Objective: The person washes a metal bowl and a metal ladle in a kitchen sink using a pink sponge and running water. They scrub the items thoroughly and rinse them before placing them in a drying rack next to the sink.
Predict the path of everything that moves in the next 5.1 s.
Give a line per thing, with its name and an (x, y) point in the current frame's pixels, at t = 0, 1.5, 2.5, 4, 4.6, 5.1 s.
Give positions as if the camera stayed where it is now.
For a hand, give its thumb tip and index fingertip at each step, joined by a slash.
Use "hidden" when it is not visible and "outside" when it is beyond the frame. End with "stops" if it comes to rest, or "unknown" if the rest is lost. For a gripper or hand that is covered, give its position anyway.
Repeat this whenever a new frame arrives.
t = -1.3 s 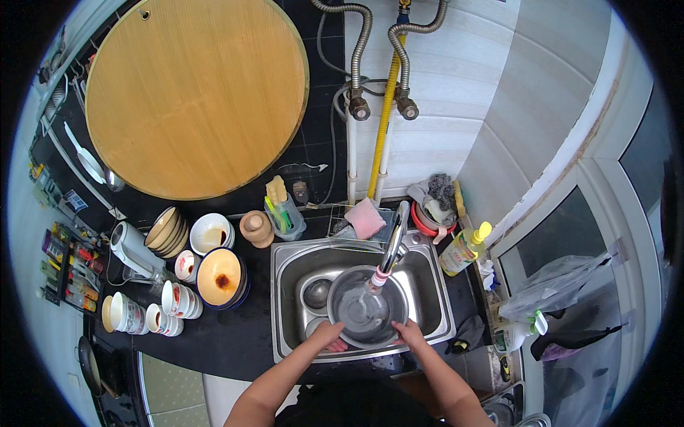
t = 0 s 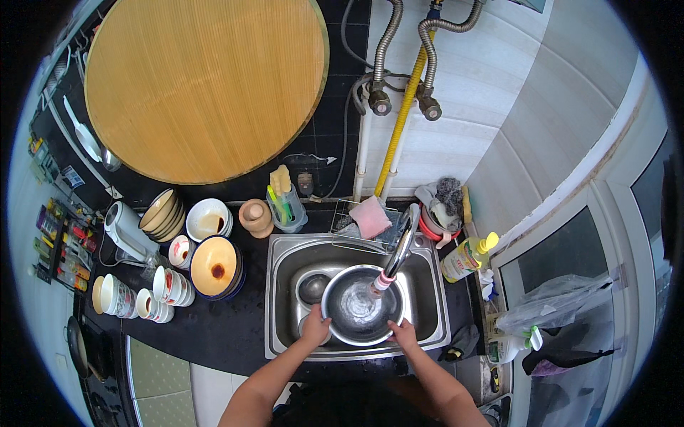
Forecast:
stainless steel bowl: (362, 306) (375, 297) (362, 300) (332, 302) (351, 309) (355, 310)
left hand: (331, 320)/(323, 308) (343, 293)/(348, 297) (343, 280)/(351, 282) (297, 276)/(307, 289) (338, 288)/(335, 308) (343, 288)/(341, 308)
right hand: (390, 321)/(390, 319) (351, 294)/(369, 278) (373, 297)/(378, 289) (368, 299)/(359, 300) (356, 291)/(365, 278) (365, 287)/(373, 279)

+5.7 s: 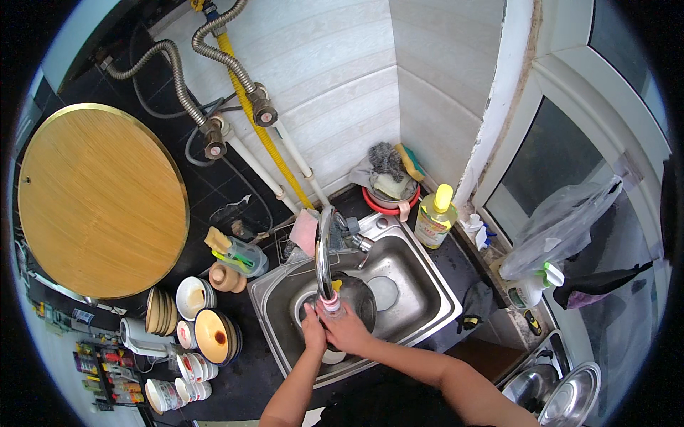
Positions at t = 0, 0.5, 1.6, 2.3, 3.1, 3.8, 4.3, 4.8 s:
stainless steel bowl: (351, 304) (341, 312) (336, 299) (353, 309) (360, 311) (333, 314) (333, 306) (341, 306)
left hand: (303, 305)/(325, 314) (299, 302)/(315, 301) (300, 307)/(310, 302) (318, 313)/(311, 308) (378, 314)/(379, 293) (291, 309)/(296, 310) (293, 313)/(303, 312) (309, 312)/(313, 315)
right hand: (325, 331)/(322, 311) (366, 304)/(374, 293) (372, 297)/(374, 294) (389, 304)/(382, 304) (391, 301)/(386, 300) (369, 294)/(366, 289) (371, 297)/(367, 288) (368, 302)/(365, 295)

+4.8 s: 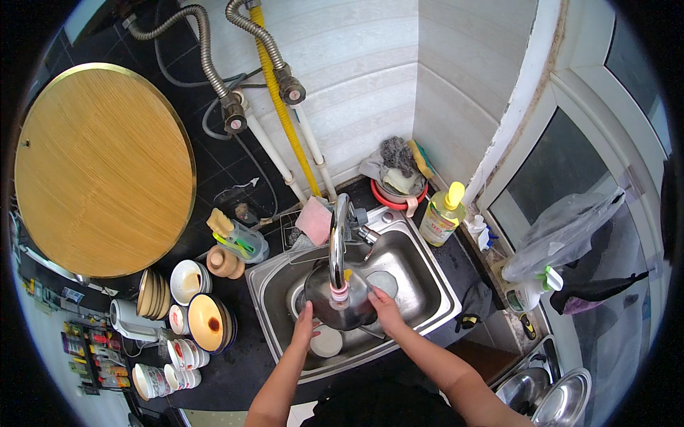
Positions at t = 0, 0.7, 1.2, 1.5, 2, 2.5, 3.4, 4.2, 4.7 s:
stainless steel bowl: (341, 298) (352, 309) (346, 302) (345, 307) (354, 302) (361, 307) (350, 314) (342, 311) (338, 305)
left hand: (309, 303)/(311, 307) (334, 334)/(333, 323) (328, 328)/(309, 311) (321, 324)/(319, 318) (322, 314)/(315, 307) (331, 316)/(328, 303) (320, 312)/(313, 297) (316, 313)/(306, 292) (314, 316)/(301, 295)
right hand: (369, 296)/(365, 289) (365, 324)/(373, 313) (370, 313)/(371, 287) (380, 291)/(385, 279) (391, 300)/(399, 293) (389, 306)/(396, 301) (381, 322)/(390, 319) (362, 332)/(360, 310) (346, 338)/(341, 323)

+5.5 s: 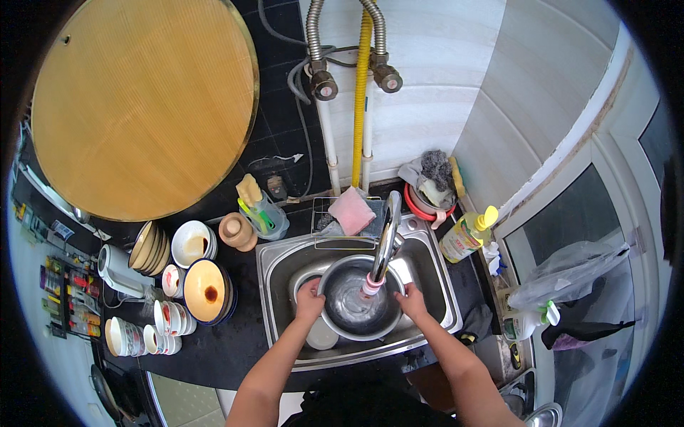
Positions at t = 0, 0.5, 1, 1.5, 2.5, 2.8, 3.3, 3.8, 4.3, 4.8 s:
stainless steel bowl: (361, 298) (357, 292) (371, 314) (352, 323) (361, 308) (368, 310) (348, 293) (374, 321) (356, 315) (354, 304)
left hand: (321, 295)/(321, 281) (317, 299)/(315, 290) (339, 309)/(329, 307) (332, 294)/(326, 295) (341, 336)/(336, 317) (342, 335)/(338, 319) (330, 328)/(305, 300) (343, 340)/(343, 330) (325, 332)/(325, 317) (319, 307)/(311, 293)
right hand: (394, 293)/(403, 290) (394, 289)/(403, 287) (408, 297)/(414, 287) (378, 334)/(378, 336) (343, 342)/(338, 321) (338, 326)/(335, 304) (341, 333)/(342, 314) (356, 313)/(348, 292) (381, 299)/(386, 294) (383, 314)/(384, 311)

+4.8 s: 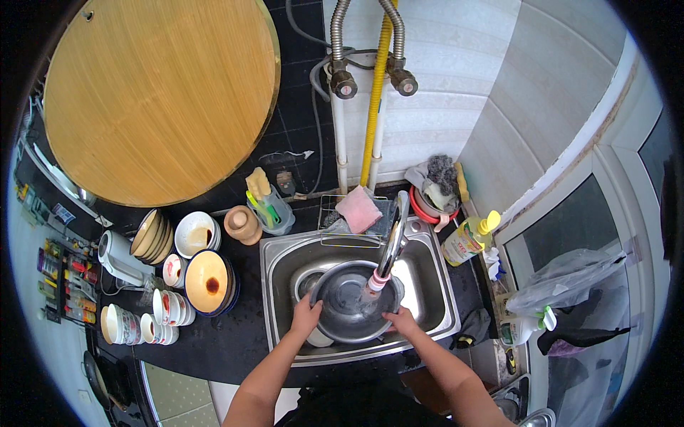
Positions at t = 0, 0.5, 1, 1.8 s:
stainless steel bowl: (355, 302) (346, 301) (353, 313) (369, 303)
left hand: (321, 304)/(313, 290) (348, 342)/(346, 335) (340, 292)/(345, 304) (344, 283)/(351, 288)
right hand: (383, 313)/(384, 311) (379, 307)/(381, 314) (354, 305)/(363, 290) (399, 291)/(392, 292)

